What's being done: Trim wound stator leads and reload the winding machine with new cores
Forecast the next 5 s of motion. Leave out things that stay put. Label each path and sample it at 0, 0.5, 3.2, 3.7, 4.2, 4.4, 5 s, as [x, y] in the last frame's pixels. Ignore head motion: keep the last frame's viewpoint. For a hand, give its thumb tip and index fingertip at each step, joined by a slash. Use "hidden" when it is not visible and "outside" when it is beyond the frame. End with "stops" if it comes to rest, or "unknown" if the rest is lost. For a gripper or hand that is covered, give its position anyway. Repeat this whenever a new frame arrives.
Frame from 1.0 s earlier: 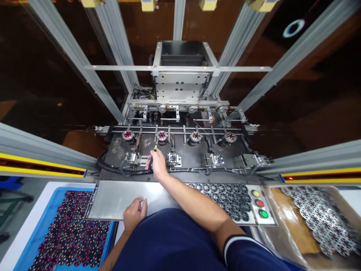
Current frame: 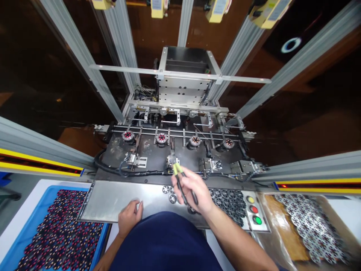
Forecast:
green-handled wire cutters: [180, 179] [193, 161] [220, 217] [147, 201] [150, 199] stops
right hand: [180, 177]/[173, 170] [196, 154]/[190, 157] [231, 230]/[208, 204] [142, 217]/[146, 197] [151, 216]/[151, 201] [163, 208]/[161, 196] [162, 143]/[160, 136]

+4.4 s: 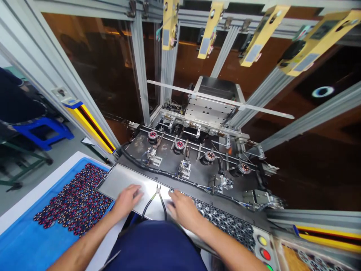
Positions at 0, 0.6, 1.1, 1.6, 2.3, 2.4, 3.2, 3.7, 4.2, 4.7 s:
red wound stator: [152, 135] [154, 135] [152, 136] [153, 135] [153, 150] [153, 157] [137, 175] [134, 180] stops
red wound stator: [179, 145] [180, 144] [180, 145] [179, 146] [183, 191] [182, 195] [151, 192] [143, 183] stops
left hand: [142, 191]/[143, 188] [155, 137]/[156, 132] [154, 137]/[155, 134] [155, 134]/[156, 130] [153, 152]/[153, 149] [152, 160]/[151, 155] [138, 181]/[132, 170] [138, 183]/[134, 173] [207, 155]/[209, 149] [207, 160]/[211, 158]
right hand: [169, 203]/[168, 193] [180, 148]/[179, 142] [179, 149]/[177, 144] [179, 148]/[178, 143] [183, 190]/[182, 194] [180, 196]/[180, 199] [148, 197]/[148, 194] [145, 189]/[146, 183] [255, 175]/[250, 169] [244, 173]/[244, 168]

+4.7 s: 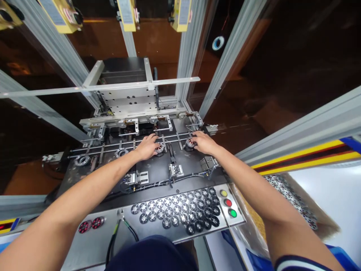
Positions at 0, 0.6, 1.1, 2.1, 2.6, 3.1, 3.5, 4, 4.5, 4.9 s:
copper wound stator: [160, 146] [160, 146] [141, 179] [60, 250] [80, 245] stops
copper wound stator: [192, 142] [192, 142] [192, 142] [169, 153] [93, 245] [93, 241] stops
bare gray stator core: [143, 218] [143, 218] [143, 218] [143, 218] [143, 218] [143, 218] [138, 229] outside outside outside
left hand: [155, 153]/[159, 149] [159, 150]/[159, 150] [137, 185]/[132, 179] [67, 249]/[45, 239] [82, 246]/[71, 238] outside/[35, 269] outside/[28, 266] outside/[78, 240] outside/[68, 256] outside
right hand: [191, 146]/[190, 141] [191, 145]/[190, 141] [189, 144]/[188, 141] [165, 156]/[165, 155] [93, 249]/[90, 248] [141, 227]/[135, 224] [135, 237]/[133, 233] outside outside outside

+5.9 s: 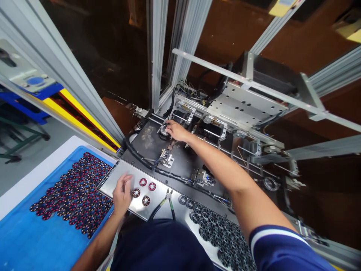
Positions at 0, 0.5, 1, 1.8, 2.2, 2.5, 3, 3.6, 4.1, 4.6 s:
bare gray stator core: [183, 199] [183, 199] [183, 199] [182, 202] [178, 209] [170, 239] [173, 240] [195, 188] [198, 146] [196, 146]
left hand: [128, 181]/[127, 173] [129, 181]/[128, 174] [129, 181]/[128, 174] [138, 205]/[135, 188] [158, 224]/[158, 209] [164, 239]/[170, 211] [172, 249]/[172, 218] [162, 211]/[160, 193] [139, 198]/[135, 187] [146, 197]/[142, 187]
right hand: [162, 131]/[162, 127] [161, 132]/[163, 129] [170, 142]/[165, 134] [182, 212]/[179, 206] [175, 217]/[175, 211] [167, 264]/[166, 245] [182, 266]/[176, 251] [201, 196]/[193, 198] [196, 149]/[194, 144] [192, 148]/[192, 144]

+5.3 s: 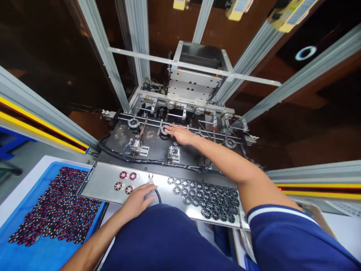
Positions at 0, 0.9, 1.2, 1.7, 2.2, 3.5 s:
bare gray stator core: hidden [171, 205] [168, 207] [199, 160] [199, 137] [197, 138]
bare gray stator core: hidden hidden hidden hidden [181, 203] [159, 187]
left hand: [155, 197]/[158, 190] [169, 209]/[166, 200] [168, 210]/[166, 198] [173, 207]/[177, 199] [175, 210]/[179, 204] [157, 191]/[157, 183]
right hand: [176, 136]/[164, 133] [172, 211]/[165, 196] [176, 213]/[166, 205] [197, 164]/[192, 167] [197, 138]/[195, 135] [195, 140]/[194, 136]

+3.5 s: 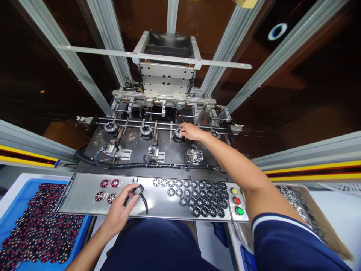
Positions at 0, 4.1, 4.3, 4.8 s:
bare gray stator core: [138, 190] hidden hidden [214, 134]
left hand: [136, 196]/[137, 186] [107, 200]/[105, 188] [100, 204]/[99, 192] [102, 199]/[103, 190]
right hand: [177, 135]/[177, 132] [208, 139]/[193, 130] [197, 140]/[180, 135] [181, 134]/[172, 131]

